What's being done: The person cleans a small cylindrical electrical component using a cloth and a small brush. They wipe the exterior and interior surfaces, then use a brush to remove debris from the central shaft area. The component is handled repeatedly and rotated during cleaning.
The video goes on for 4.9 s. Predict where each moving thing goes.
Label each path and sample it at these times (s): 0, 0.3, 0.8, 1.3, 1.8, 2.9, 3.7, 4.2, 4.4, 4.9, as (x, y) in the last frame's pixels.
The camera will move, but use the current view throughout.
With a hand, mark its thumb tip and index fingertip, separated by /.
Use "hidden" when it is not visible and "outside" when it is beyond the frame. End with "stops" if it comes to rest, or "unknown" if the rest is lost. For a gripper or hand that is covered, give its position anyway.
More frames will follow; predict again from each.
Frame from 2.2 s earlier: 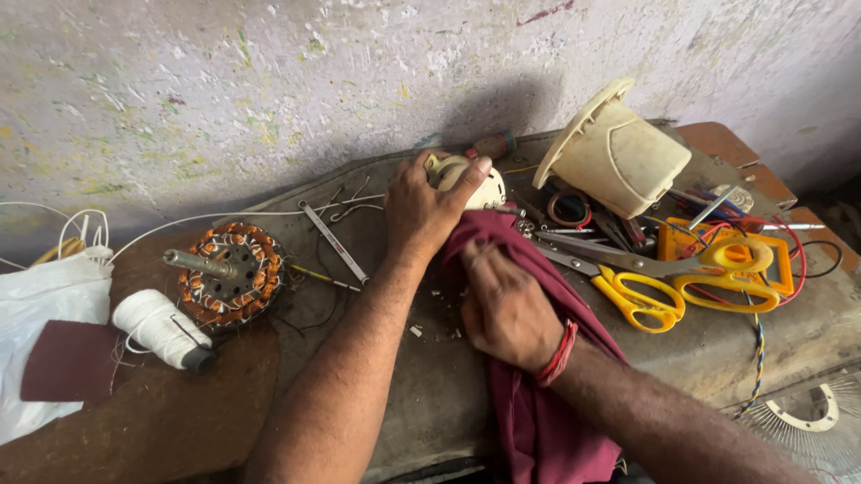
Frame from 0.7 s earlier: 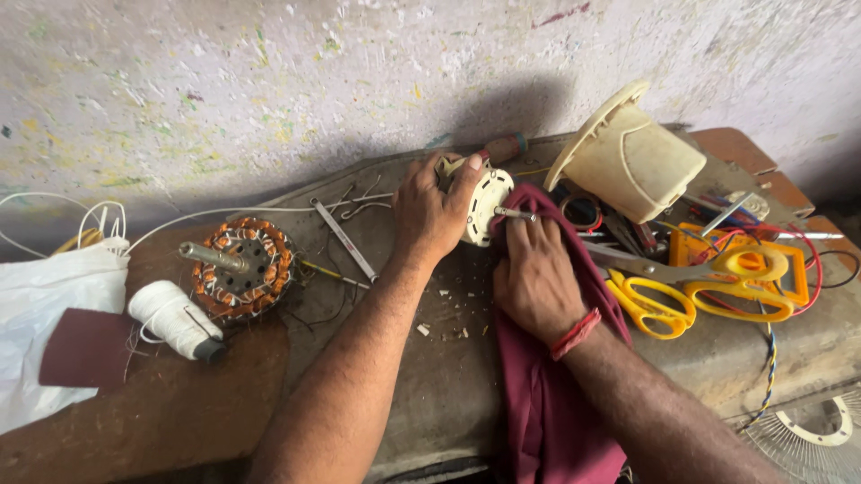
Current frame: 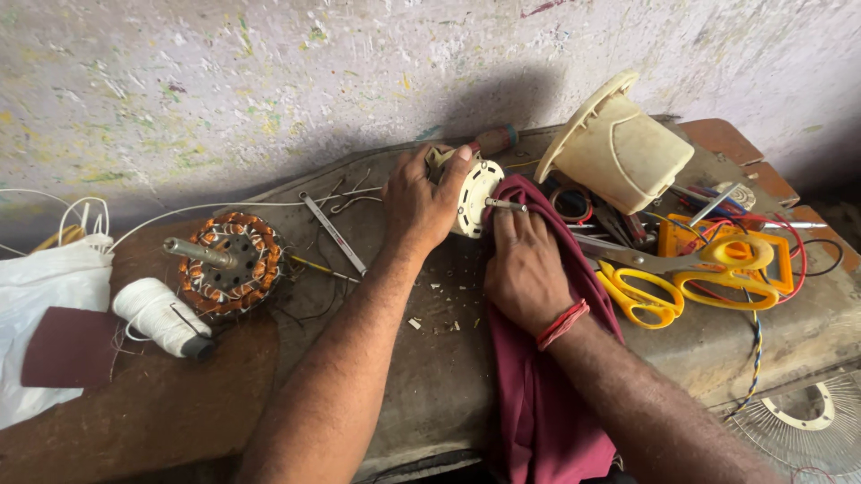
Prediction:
maroon cloth: (549, 360) (542, 365) (542, 366) (540, 369) (549, 357) (543, 339) (558, 337) (557, 345) (553, 354) (544, 349)
left hand: (468, 155)/(452, 158) (467, 155)/(448, 155) (460, 154)/(450, 158) (459, 153)/(448, 156) (457, 157)/(440, 153) (458, 156)/(444, 154) (453, 157)/(447, 154) (455, 160)/(446, 154) (456, 162)/(446, 154) (446, 157)/(443, 152)
right hand: (500, 258)/(500, 209) (477, 283)/(466, 234) (497, 267)/(492, 225) (486, 277)/(479, 228) (482, 253)/(476, 221) (489, 187)/(486, 173) (579, 183)/(581, 170) (548, 197)/(533, 177) (480, 233)/(474, 214) (484, 203)/(473, 183)

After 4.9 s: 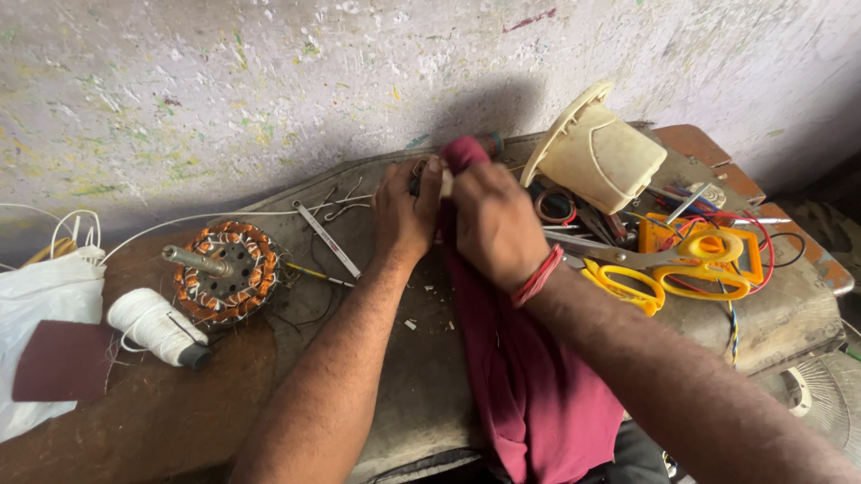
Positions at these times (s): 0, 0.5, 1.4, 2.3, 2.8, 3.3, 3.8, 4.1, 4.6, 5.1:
cream cylindrical electric motor: (444, 192) (442, 202) (440, 203) (441, 203) (452, 208) (441, 202) (455, 205) stops
maroon cloth: (535, 347) (531, 333) (533, 332) (532, 329) (542, 335) (515, 372) (519, 392) (598, 450) hidden hidden
small oil bottle with red nozzle: (490, 145) (490, 145) (490, 145) (490, 145) (490, 145) (490, 145) (490, 145) (490, 145) (490, 145) (450, 144)
right hand: (473, 209)/(462, 191) (470, 191)/(467, 181) (464, 189)/(455, 175) (473, 185)/(466, 173) (552, 182)/(549, 175) (470, 223)/(463, 192) (498, 303)/(480, 254) (738, 440)/(726, 394) (495, 147)/(475, 123) (468, 156)/(477, 141)

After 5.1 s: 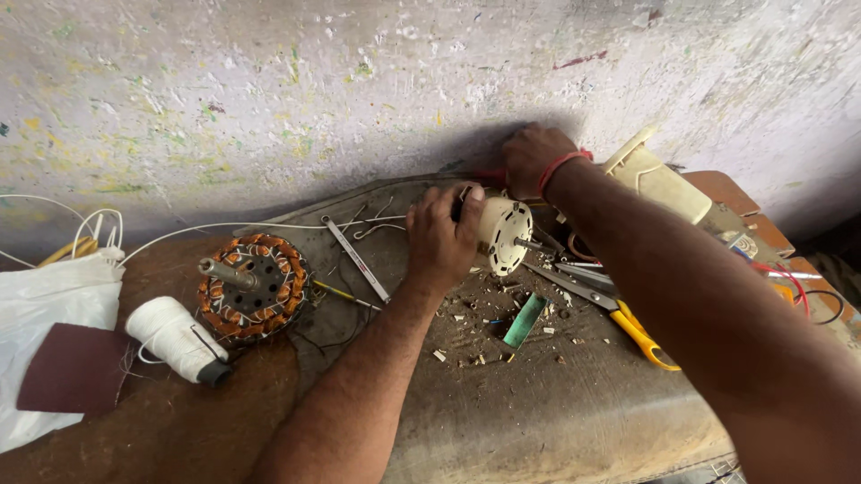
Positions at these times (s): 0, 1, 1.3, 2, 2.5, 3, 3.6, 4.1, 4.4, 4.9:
small oil bottle with red nozzle: (500, 176) (591, 174) (578, 183) (568, 184) (565, 185) (551, 177) (538, 215) stops
right hand: (509, 187)/(519, 173) (601, 170)/(608, 131) (574, 183)/(587, 149) (555, 189)/(572, 151) (566, 180)/(580, 146) (555, 178)/(560, 173) (566, 221)/(572, 215) (542, 235)/(555, 243) (546, 242)/(556, 245) (545, 248)/(555, 244)

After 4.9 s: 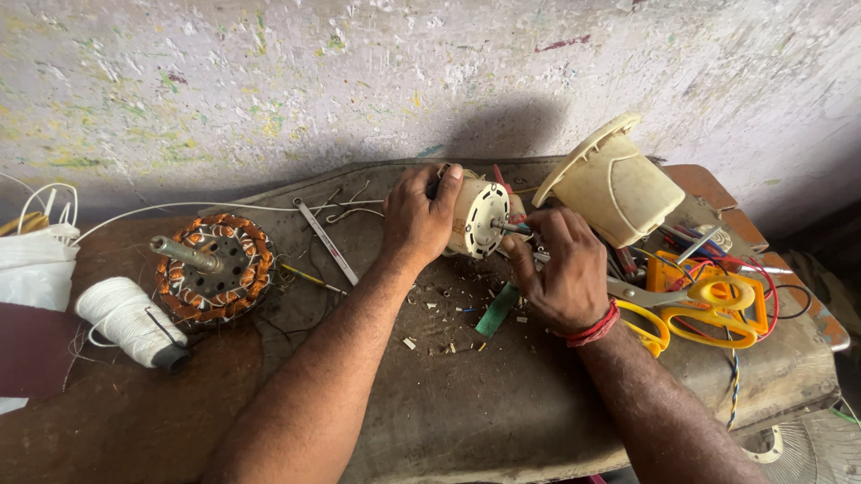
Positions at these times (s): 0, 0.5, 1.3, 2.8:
cream cylindrical electric motor: (475, 215) (477, 216) (474, 218) (456, 226)
left hand: (457, 171)/(447, 173) (457, 172)/(446, 172) (455, 172)/(446, 171) (493, 246)/(407, 170)
right hand: (517, 237)/(527, 232) (519, 225)/(536, 242) (514, 236)/(521, 224) (509, 255)/(508, 224)

